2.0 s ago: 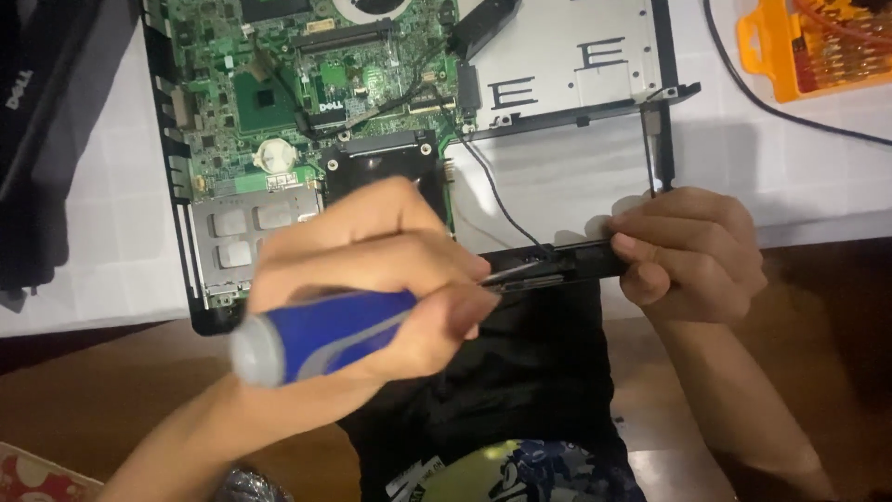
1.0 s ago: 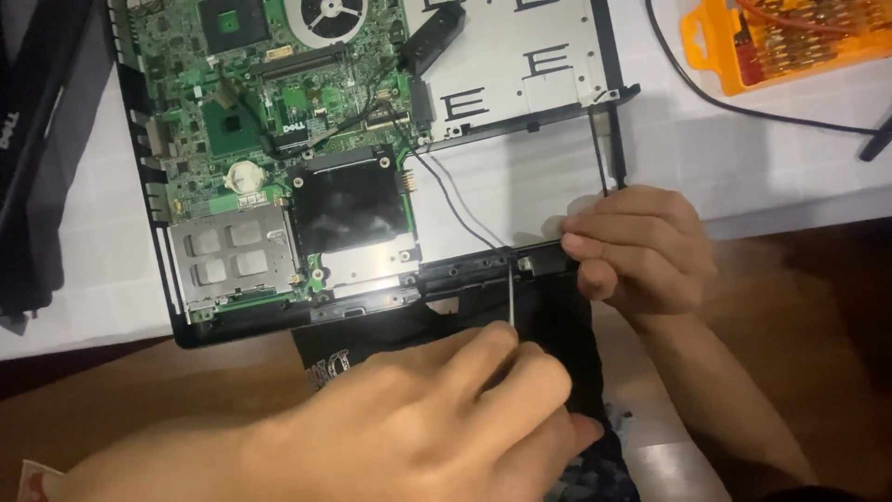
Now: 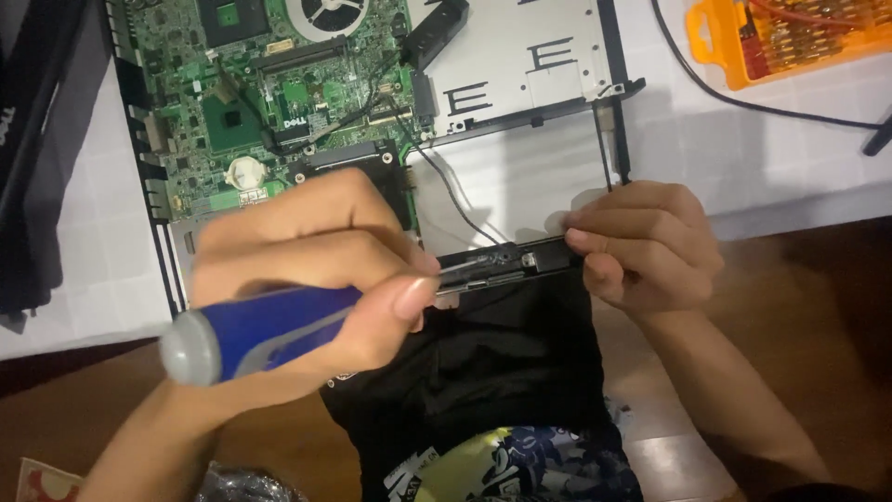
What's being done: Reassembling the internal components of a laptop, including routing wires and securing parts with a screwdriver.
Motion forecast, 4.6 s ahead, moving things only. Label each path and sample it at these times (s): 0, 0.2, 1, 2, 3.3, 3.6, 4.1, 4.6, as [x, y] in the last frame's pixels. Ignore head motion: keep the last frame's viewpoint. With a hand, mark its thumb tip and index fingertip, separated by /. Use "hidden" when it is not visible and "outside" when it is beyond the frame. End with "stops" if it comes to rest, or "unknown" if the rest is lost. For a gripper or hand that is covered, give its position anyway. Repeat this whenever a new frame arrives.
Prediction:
blue and gray screwdriver: [334, 310] [339, 304] [344, 309] [367, 266] [201, 322] [213, 316] [222, 314] [228, 310]
left hand: [432, 287]/[417, 318] [421, 276]/[429, 306] [422, 283]/[425, 318] [451, 242]/[407, 297] [268, 272]/[306, 328] [279, 263]/[315, 323] [289, 266]/[322, 321] [295, 263]/[326, 319]
right hand: [592, 258]/[576, 239] [570, 259]/[572, 235] [486, 321]/[514, 275] [490, 311]/[508, 273] [455, 331]/[474, 265] [448, 328]/[471, 265] [459, 339]/[469, 267] [459, 321]/[475, 267]

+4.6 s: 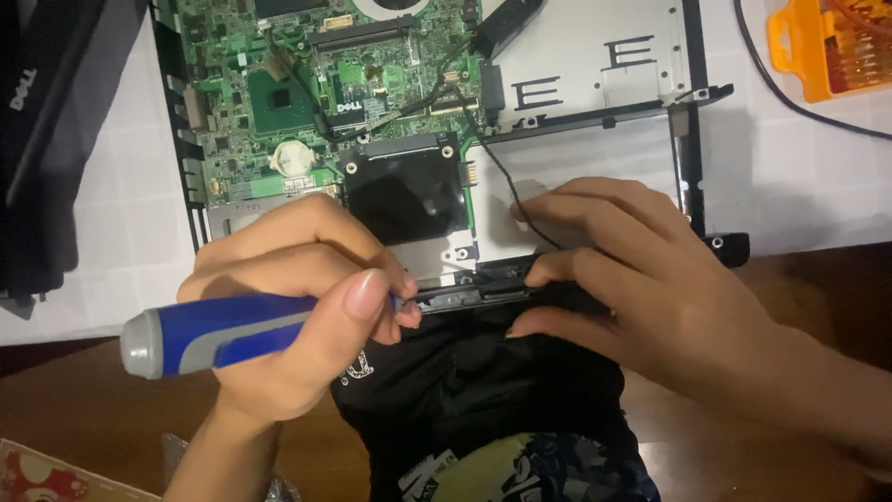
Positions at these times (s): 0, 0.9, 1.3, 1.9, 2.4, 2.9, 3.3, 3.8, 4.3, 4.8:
blue and gray screwdriver: [304, 318] [307, 323] [306, 319] [312, 318] [315, 322] [326, 357] [461, 380] [454, 365] [544, 328] [555, 322]
left hand: [383, 271]/[399, 330] [382, 275]/[399, 337] [382, 269]/[398, 332] [387, 269]/[403, 332] [388, 272]/[404, 331] [408, 349]/[420, 352] [549, 359]/[524, 388] [543, 370]/[526, 351] [548, 433]/[568, 364] [592, 405]/[573, 376]
right hand: [514, 333]/[540, 279] [556, 313]/[560, 276] [569, 325]/[585, 274] [559, 308]/[574, 273] [570, 304]/[575, 278] [663, 304]/[652, 237] [638, 307]/[650, 248] [632, 301]/[650, 247] [632, 306]/[650, 249] [626, 302]/[646, 242]

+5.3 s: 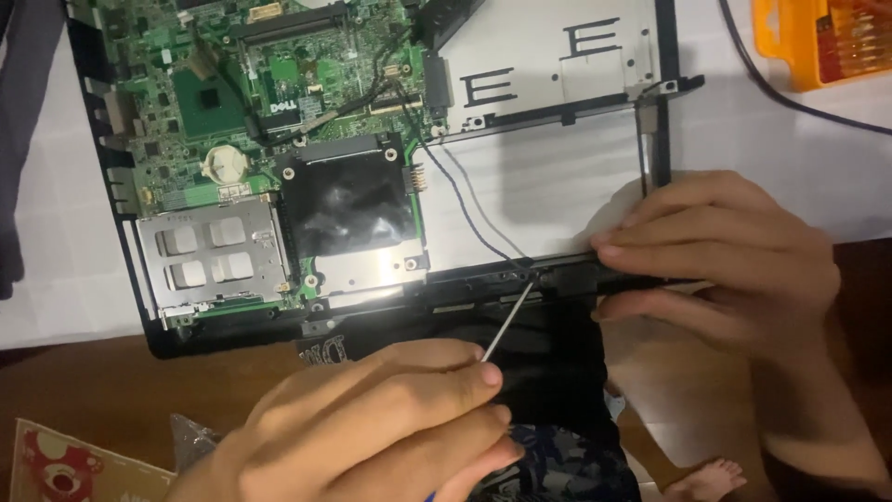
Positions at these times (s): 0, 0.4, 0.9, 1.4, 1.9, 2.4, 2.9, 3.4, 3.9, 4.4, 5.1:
blue and gray screwdriver: [486, 357] [502, 364] [396, 450] [243, 428] [145, 367] [166, 371] [151, 392] [334, 417] [491, 181] [504, 183] [459, 191]
tiny screw: hidden hidden hidden hidden hidden hidden [700, 247] [713, 259] [696, 188] [592, 199] [638, 179]
left hand: [517, 452]/[502, 429] [528, 463]/[532, 436] [501, 438]/[480, 405] [372, 411]/[367, 390] [188, 344]/[249, 332] [201, 369]/[264, 343] [285, 363]/[330, 354] [481, 407]/[476, 364] [535, 221]/[507, 165] [578, 191]/[547, 136] [643, 220]/[641, 200]
right hand: [594, 311]/[609, 250] [593, 313]/[607, 251] [593, 315]/[607, 250] [535, 385]/[517, 295] [567, 284]/[504, 300] [519, 302]/[501, 295] [748, 246]/[713, 228] [739, 275]/[726, 258] [709, 200]/[719, 171] [600, 189]/[714, 65] [619, 193]/[707, 75]

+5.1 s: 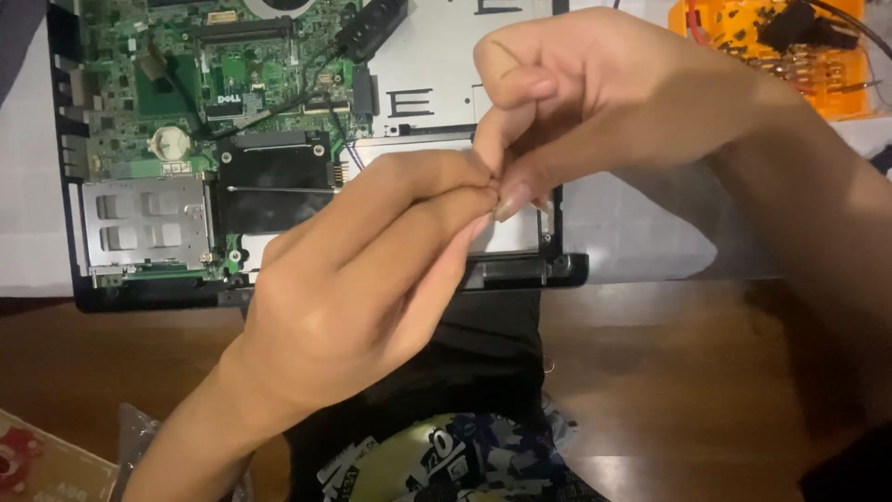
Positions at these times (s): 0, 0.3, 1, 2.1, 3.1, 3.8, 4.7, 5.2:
tiny screw: [496, 187] [506, 180] [506, 166] [528, 137] [576, 260] [564, 259] hidden hidden
left hand: [476, 215]/[485, 201] [496, 195]/[494, 187] [501, 167]/[487, 162] [518, 139]/[520, 139] [567, 253]/[512, 215] [506, 202]/[491, 155] [424, 176]/[399, 133] [424, 182]/[417, 146]
right hand: [501, 202]/[557, 110] [509, 198]/[562, 100] [505, 181]/[572, 79] [528, 155]/[573, 79] [594, 269]/[599, 236] [587, 291]/[570, 266] [602, 306]/[568, 272] [601, 287]/[580, 289]

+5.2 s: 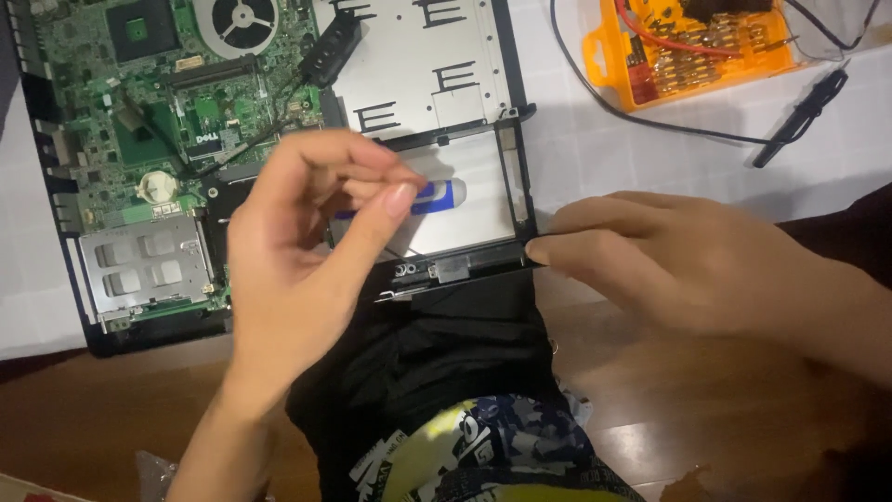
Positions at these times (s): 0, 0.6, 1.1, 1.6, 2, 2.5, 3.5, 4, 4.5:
blue and gray screwdriver: [346, 212] [402, 176] [594, 209] [588, 202] [590, 210] [620, 273] [623, 272] [665, 294] [672, 290]
left hand: [402, 192]/[391, 161] [421, 201]/[416, 130] [563, 192]/[649, 93] [582, 191]/[642, 57] [590, 219]/[666, 52] [776, 395]/[856, 248] [732, 310]/[829, 266] [725, 348]/[800, 260] [678, 385]/[772, 296]
right hand: [576, 262]/[559, 267] [574, 260]/[597, 208] [568, 251]/[542, 216] [550, 239]/[530, 218] [547, 244]/[555, 215] [570, 255]/[575, 223] [587, 256]/[648, 257] [582, 297]/[609, 224] [595, 311]/[554, 218]

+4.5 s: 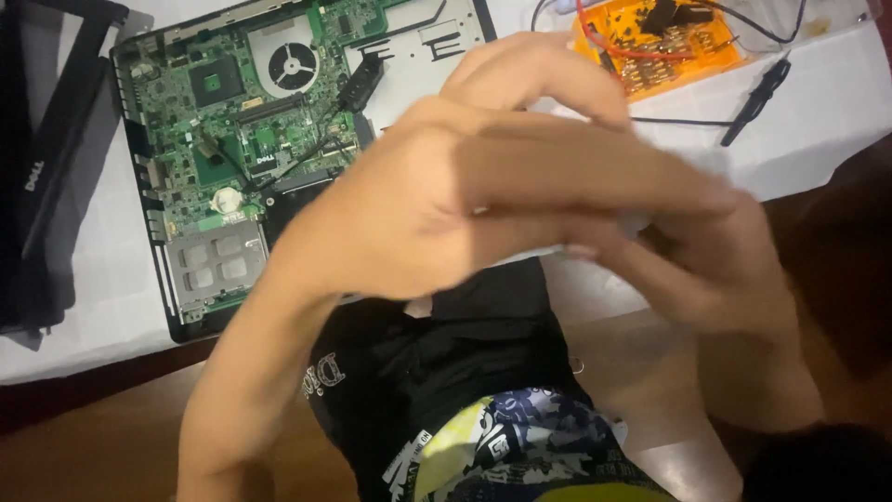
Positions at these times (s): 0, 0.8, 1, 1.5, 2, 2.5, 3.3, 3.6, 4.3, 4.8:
blue and gray screwdriver: [604, 182] [615, 184] [617, 184] [614, 196] [608, 201] [604, 193] hidden hidden [437, 63] [455, 95]
left hand: [601, 219]/[659, 161] [627, 223]/[663, 207] [651, 200]/[705, 187] [624, 175]/[680, 139] [457, 279]/[436, 214] [412, 272]/[384, 208] [370, 305]/[336, 241] [216, 223]/[201, 180] [208, 106]/[229, 91] [213, 113]/[226, 85]
right hand: [566, 224]/[527, 157] [554, 245]/[567, 167] [581, 192]/[592, 185] [560, 214]/[580, 140] [549, 194]/[619, 175] [608, 181]/[623, 157] unknown

